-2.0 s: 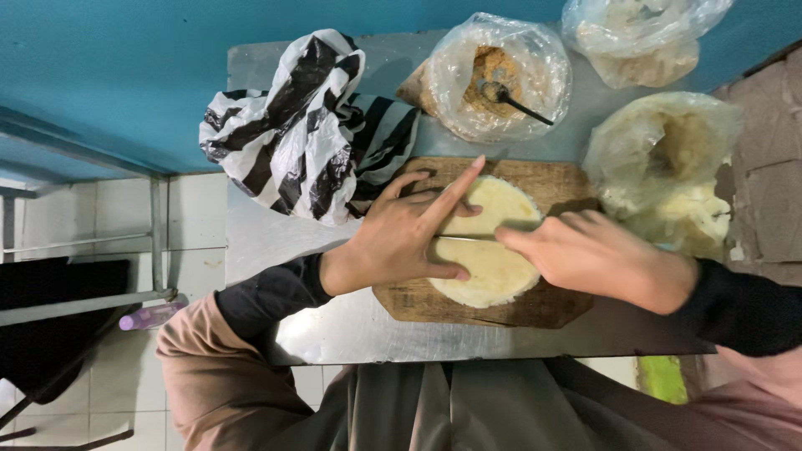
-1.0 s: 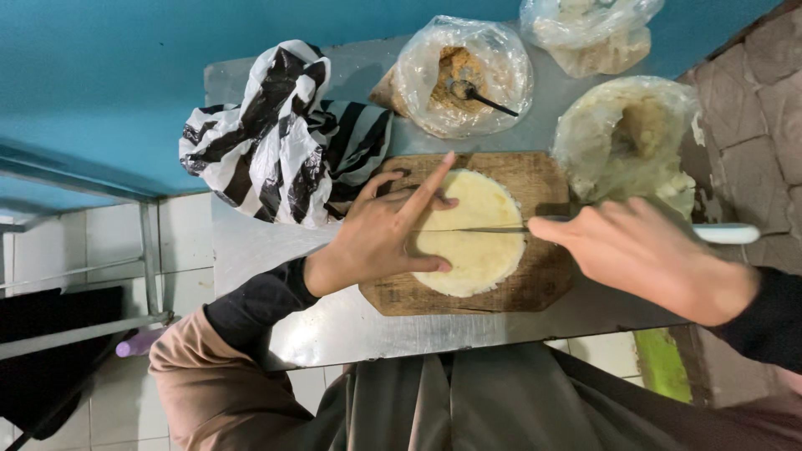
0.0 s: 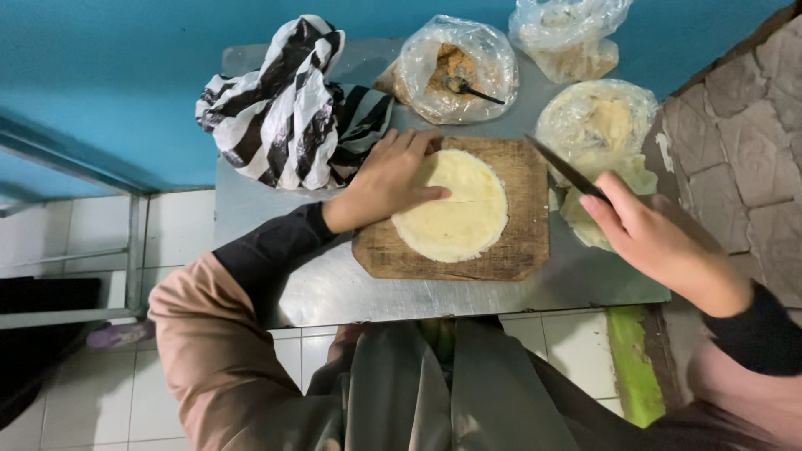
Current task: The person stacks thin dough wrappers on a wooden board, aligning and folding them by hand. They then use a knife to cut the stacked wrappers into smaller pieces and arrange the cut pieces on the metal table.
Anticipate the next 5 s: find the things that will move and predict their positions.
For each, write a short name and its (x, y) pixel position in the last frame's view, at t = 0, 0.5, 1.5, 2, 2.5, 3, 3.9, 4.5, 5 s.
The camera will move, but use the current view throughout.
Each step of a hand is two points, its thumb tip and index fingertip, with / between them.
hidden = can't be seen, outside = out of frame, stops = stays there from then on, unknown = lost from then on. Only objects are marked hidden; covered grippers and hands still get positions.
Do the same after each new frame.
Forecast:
white-handled kitchen knife: (583, 185) (498, 125) (521, 172) (534, 200) (539, 209) (592, 224) (542, 197) (524, 198) (587, 226)
stack of thin dough wrappers: (450, 205) (447, 197) (451, 189) (453, 194) (455, 198) (454, 190) (454, 187) (451, 193) (453, 194)
left hand: (444, 197)/(436, 140) (452, 159)/(445, 146) (464, 142)/(455, 126) (465, 147)/(458, 130) (465, 152)/(459, 138) (465, 144)/(461, 133) (466, 141)/(461, 127) (464, 146)/(458, 130) (463, 147)/(461, 136)
right hand: (584, 209)/(602, 204) (484, 166)/(491, 153) (539, 182)/(547, 180) (542, 207)/(550, 203) (563, 218)/(560, 207) (626, 238)/(613, 225) (554, 206)/(563, 202) (541, 206)/(548, 200) (614, 239)/(610, 234)

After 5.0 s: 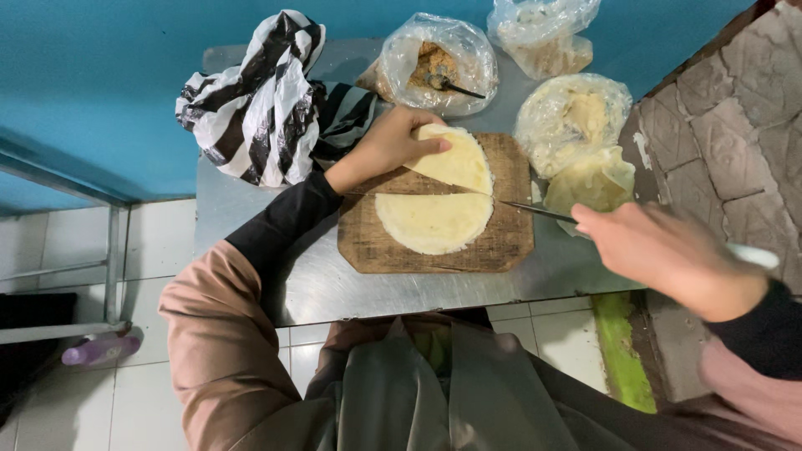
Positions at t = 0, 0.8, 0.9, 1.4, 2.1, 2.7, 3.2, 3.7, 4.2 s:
white-handled kitchen knife: (570, 219) (496, 114) (499, 124) (474, 158) (468, 205) (467, 226) (497, 167) (480, 171) (476, 172)
stack of thin dough wrappers: (439, 192) (441, 169) (441, 174) (434, 198) (437, 218) stops
left hand: (447, 146)/(445, 135) (452, 145)/(454, 142) (451, 151)/(452, 152) (414, 185)/(406, 169) (402, 214)/(411, 200) (406, 240)/(413, 214) (408, 210)/(392, 172) (405, 219)/(402, 186) (405, 214)/(396, 193)
right hand: (597, 231)/(593, 226) (480, 166)/(478, 146) (485, 171)/(483, 157) (475, 189)/(473, 163) (478, 214)/(473, 198) (494, 233)/(466, 216) (488, 198)/(493, 178) (474, 211)/(483, 191) (477, 211)/(493, 199)

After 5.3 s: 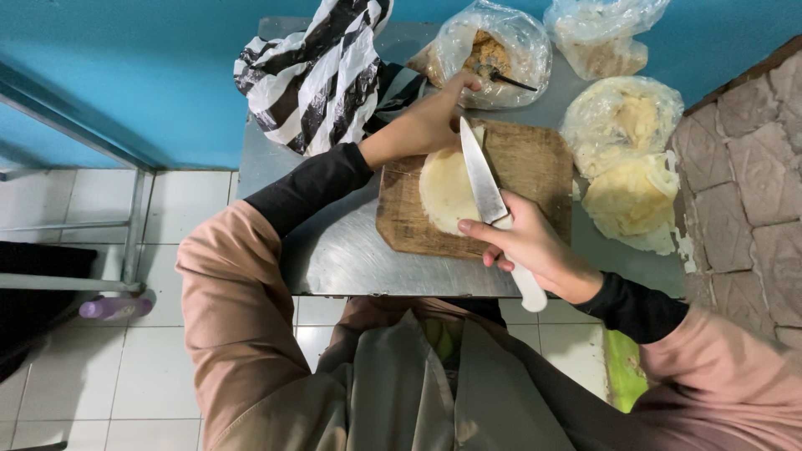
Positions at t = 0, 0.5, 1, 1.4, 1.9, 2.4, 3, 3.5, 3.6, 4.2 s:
white-handled kitchen knife: (493, 209) (520, 231) (546, 200) (487, 210) (493, 226) (486, 225) (497, 232) (494, 233) (489, 234) (479, 237)
left hand: (470, 146)/(477, 88) (465, 146)/(467, 103) (459, 239)/(430, 145) (460, 255)/(419, 153) (452, 251)/(425, 160) (456, 253)/(427, 157) (460, 258)/(473, 184) (461, 253)/(469, 203) stops
right hand: (463, 226)/(467, 213) (501, 249)/(510, 222) (547, 224)/(543, 203) (517, 232)/(496, 200) (518, 252)/(502, 220) (523, 249)/(499, 220) (538, 246)/(517, 212) (547, 243)/(513, 217) (530, 250)/(507, 219) (522, 248)/(498, 213)

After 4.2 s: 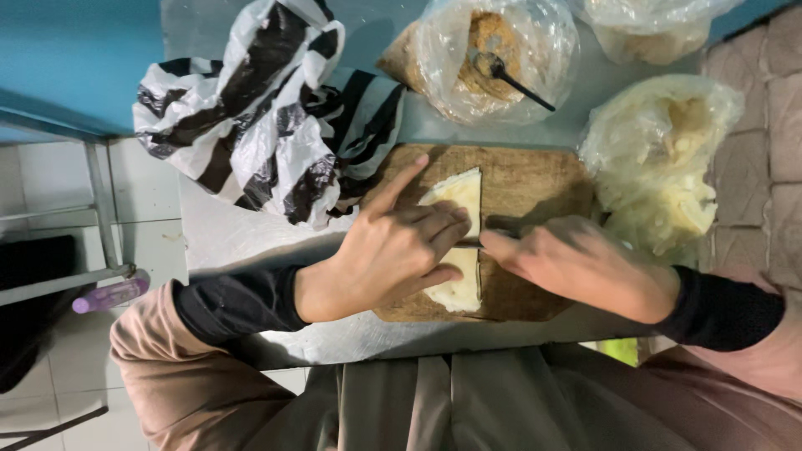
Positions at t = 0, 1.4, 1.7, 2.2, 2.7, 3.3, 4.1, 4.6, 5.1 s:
white-handled kitchen knife: (476, 244) (498, 241) (499, 246) (496, 236) (497, 232) (530, 232) (566, 253) (598, 231) (502, 196)
left hand: (452, 280)/(459, 220) (456, 274)/(462, 220) (458, 274)/(464, 219) (461, 271)/(464, 218) (456, 271)/(455, 216) (455, 263)/(455, 209) (458, 254)/(456, 200) (458, 248)/(457, 197) (451, 244)/(457, 192)
right hand: (524, 254)/(498, 221) (556, 259)/(513, 232) (566, 268)/(523, 237) (522, 250)/(508, 220) (534, 247)/(519, 216) (573, 262)/(548, 229) (609, 296)/(588, 247) (629, 264)/(615, 234) (567, 194)/(532, 172)

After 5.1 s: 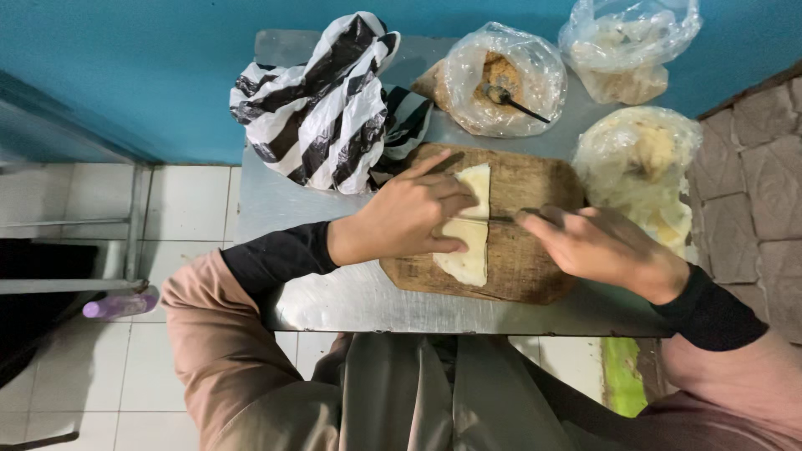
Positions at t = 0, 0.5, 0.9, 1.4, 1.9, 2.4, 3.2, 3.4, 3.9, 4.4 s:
white-handled kitchen knife: (508, 219) (486, 227) (482, 232) (484, 239) (479, 236) (521, 242) (633, 264) (654, 259) (491, 270) (466, 249)
stack of thin dough wrappers: (465, 228) (465, 228) (465, 228) (465, 228) (465, 228) (465, 228) (465, 228) (456, 221) (462, 230) (456, 247)
left hand: (460, 251)/(469, 205) (458, 258)/(459, 214) (459, 264)/(458, 219) (463, 267)/(461, 221) (462, 265)/(462, 220) (458, 259)/(457, 215) (472, 206)/(476, 169) (460, 198)/(458, 152) (466, 191)/(466, 163) (470, 166)/(465, 139)
right hand: (565, 220)/(534, 199) (532, 231)/(504, 216) (536, 236)/(502, 217) (534, 250)/(488, 227) (533, 253)/(486, 231) (579, 282)/(523, 238) (650, 289)/(653, 272) (655, 279)/(677, 271) (497, 268)/(482, 229) (477, 254)/(447, 219)

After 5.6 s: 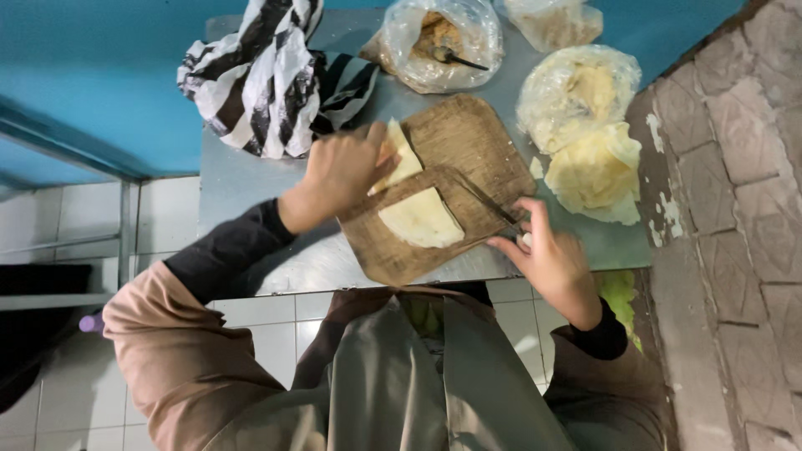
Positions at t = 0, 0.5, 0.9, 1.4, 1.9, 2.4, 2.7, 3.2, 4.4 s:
white-handled kitchen knife: (504, 215) (519, 232) (505, 255) (513, 258) (501, 118) (394, 85) (394, 94) (288, 13) (275, 33)
wooden cutting board: (436, 189) (415, 211) (418, 213) (412, 211) (331, 116) (284, 69) (294, 78) (283, 88) (281, 83)
quarter-cut stack of dough wrappers: (396, 159) (373, 204) (377, 207) (365, 218) (269, 124) (252, 73) (264, 95) (260, 94) (252, 89)
left hand: (399, 156)/(374, 136) (371, 205)/(331, 178) (377, 204)/(357, 172) (364, 210)/(350, 177) (251, 120)/(232, 94) (243, 61)/(228, 52) (256, 84)/(238, 75) (255, 81)/(225, 61) (246, 82)/(214, 63)
right hand: (492, 242)/(521, 200) (506, 253)/(525, 214) (482, 277)/(487, 266) (488, 277)/(494, 252) (480, 160)/(490, 145) (368, 96)/(372, 76) (376, 116)/(380, 62) (309, 36)/outside (327, 77)/(313, 50)

